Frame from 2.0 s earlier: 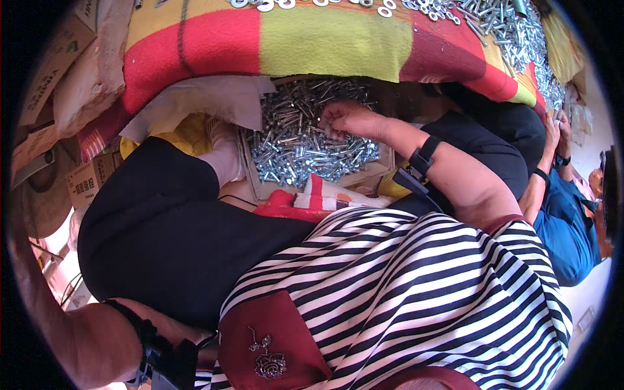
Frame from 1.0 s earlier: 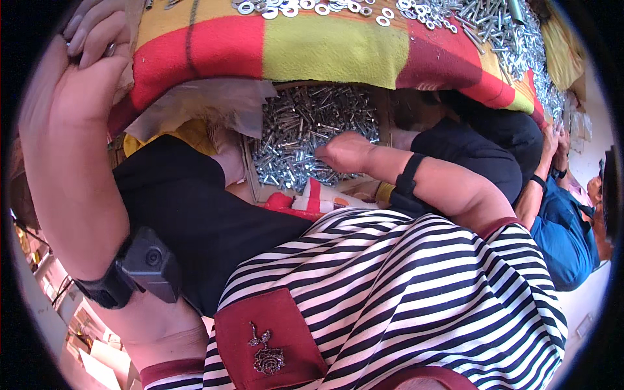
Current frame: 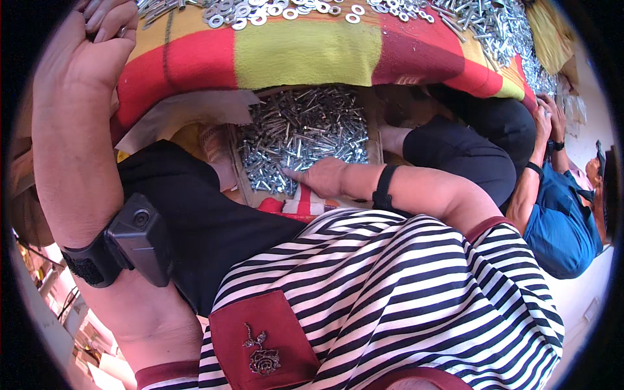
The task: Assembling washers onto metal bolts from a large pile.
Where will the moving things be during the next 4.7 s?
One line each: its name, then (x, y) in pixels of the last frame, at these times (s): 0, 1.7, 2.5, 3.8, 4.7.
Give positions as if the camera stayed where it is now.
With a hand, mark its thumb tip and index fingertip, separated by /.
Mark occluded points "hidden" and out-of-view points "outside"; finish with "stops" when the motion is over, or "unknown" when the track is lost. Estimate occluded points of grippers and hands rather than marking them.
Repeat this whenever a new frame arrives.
handful of sleeved metal bolts: (121, 32) hidden hidden outside outside
right hand: (319, 189)/(290, 169) outside outside outside outside

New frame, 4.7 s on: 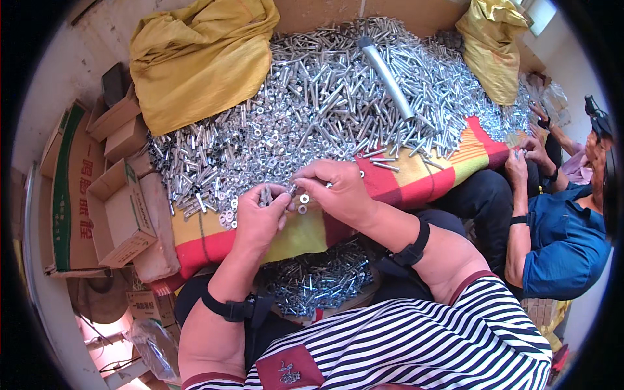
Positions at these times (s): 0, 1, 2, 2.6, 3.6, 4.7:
handful of sleeved metal bolts: (265, 197) (262, 185) (273, 182) (280, 221) (272, 201) (276, 196)
sleeved metal bolt: (291, 191) (293, 184) (298, 181) (308, 236) hidden hidden
left hand: (287, 193)/(288, 192) (283, 181)/(283, 182) (298, 187)/(297, 187) (297, 226)/(297, 224) (291, 200)/(293, 201) (291, 197)/(292, 190)
right hand: (302, 183)/(301, 179) (313, 184)/(314, 179) (303, 168)/(315, 175) (320, 185)/(314, 178) (320, 195)/(322, 192) (314, 177)/(320, 175)

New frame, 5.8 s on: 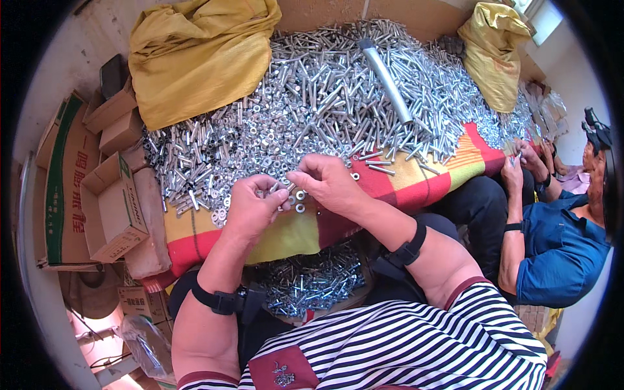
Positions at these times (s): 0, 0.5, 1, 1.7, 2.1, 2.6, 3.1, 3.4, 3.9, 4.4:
handful of sleeved metal bolts: (261, 193) (243, 191) (249, 189) hidden hidden hidden hidden hidden hidden hidden
sleeved metal bolt: hidden (261, 185) (275, 186) (293, 187) (293, 190) (287, 191) (287, 188) (282, 190) (297, 204) (303, 255)
left hand: (286, 193)/(287, 192) (264, 192)/(265, 191) (247, 183)/(253, 172) (294, 194)/(295, 193) (292, 190)/(295, 194) (282, 190)/(282, 189) (283, 191)/(284, 192) (281, 191)/(281, 195) (292, 201)/(292, 203) (290, 236)/(291, 239)
right hand: (290, 178)/(301, 182) (297, 188)/(284, 173) (295, 184)/(302, 178) (304, 174)/(306, 176) (300, 182)/(303, 181) (299, 163)/(304, 159) (294, 181)/(288, 177) (290, 182)/(292, 182) (290, 147)/(282, 164) (296, 181)/(300, 180)

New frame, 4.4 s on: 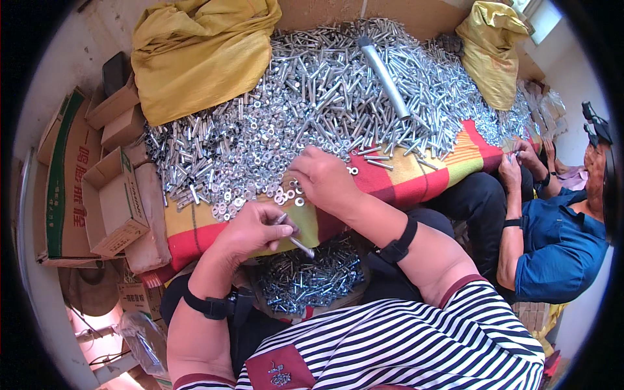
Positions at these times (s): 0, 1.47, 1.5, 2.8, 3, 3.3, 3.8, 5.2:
sleeved metal bolt: (280, 219) (264, 192) (264, 188) (301, 183) (321, 196) hidden hidden hidden
left hand: (291, 229)/(292, 232) (263, 198)/(269, 195) (261, 195)/(268, 193) (299, 186)/(303, 189) (315, 200)/(318, 201) (264, 180)/(270, 181) (200, 194)/(170, 178) (225, 154)/(237, 147)
right hand: (297, 175)/(301, 174) (275, 179)/(278, 184) (275, 175)/(279, 179) (300, 172)/(314, 178) (305, 140)/(297, 146) (293, 183)/(288, 156) (324, 141)/(344, 134) (300, 137)/(294, 133)

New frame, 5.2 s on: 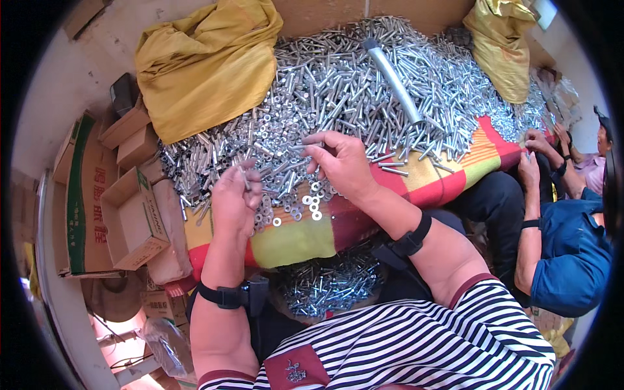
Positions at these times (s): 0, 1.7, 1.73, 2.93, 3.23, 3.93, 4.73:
handful of bolts and sleeves: (244, 175) (251, 176) (250, 179) (255, 170) (257, 187) (249, 205) (245, 202)
silver metal bolt: hidden hidden hidden (297, 145) (291, 166) (269, 201) hidden
left hand: (238, 169)/(249, 161) (263, 175)/(257, 170) (263, 176)/(261, 173) (262, 175)/(256, 168) (270, 184)/(274, 181) (245, 186)/(249, 195) (260, 198)/(262, 198)
right hand: (310, 150)/(305, 146) (308, 155)/(309, 149) (307, 156)/(308, 151) (307, 153)/(312, 152) (304, 153)/(302, 159) (282, 204)/(280, 198) (303, 190)/(302, 183)

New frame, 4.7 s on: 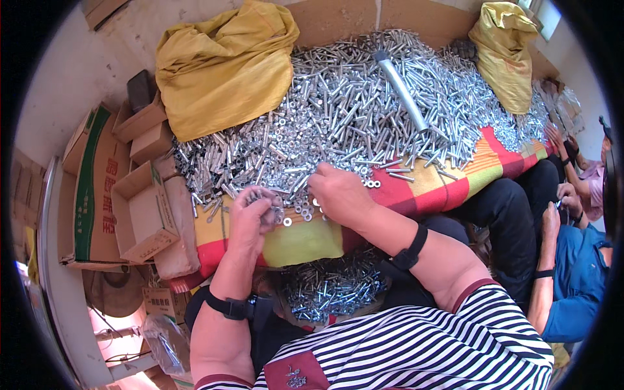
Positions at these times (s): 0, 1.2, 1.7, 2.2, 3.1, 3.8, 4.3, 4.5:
handful of bolts and sleeves: (257, 200) (280, 195) (286, 204) (286, 202) (286, 197) (293, 185) (273, 207) (243, 192)
silver metal bolt: hidden (321, 171) (295, 187) hidden hidden hidden hidden hidden
left hand: (272, 197)/(274, 197) (290, 189)/(293, 189) (286, 180)/(290, 186) (285, 177)/(282, 168) (287, 171)/(291, 183) (304, 183)/(297, 176) (268, 189)/(271, 192) (245, 176)/(248, 178)
right hand: (314, 191)/(313, 184) (330, 168)/(328, 171) (306, 188)/(311, 188) (322, 144)/(328, 141) (303, 188)/(301, 195) (327, 147)/(332, 146) (285, 207)/(292, 210) (295, 185)/(291, 182)

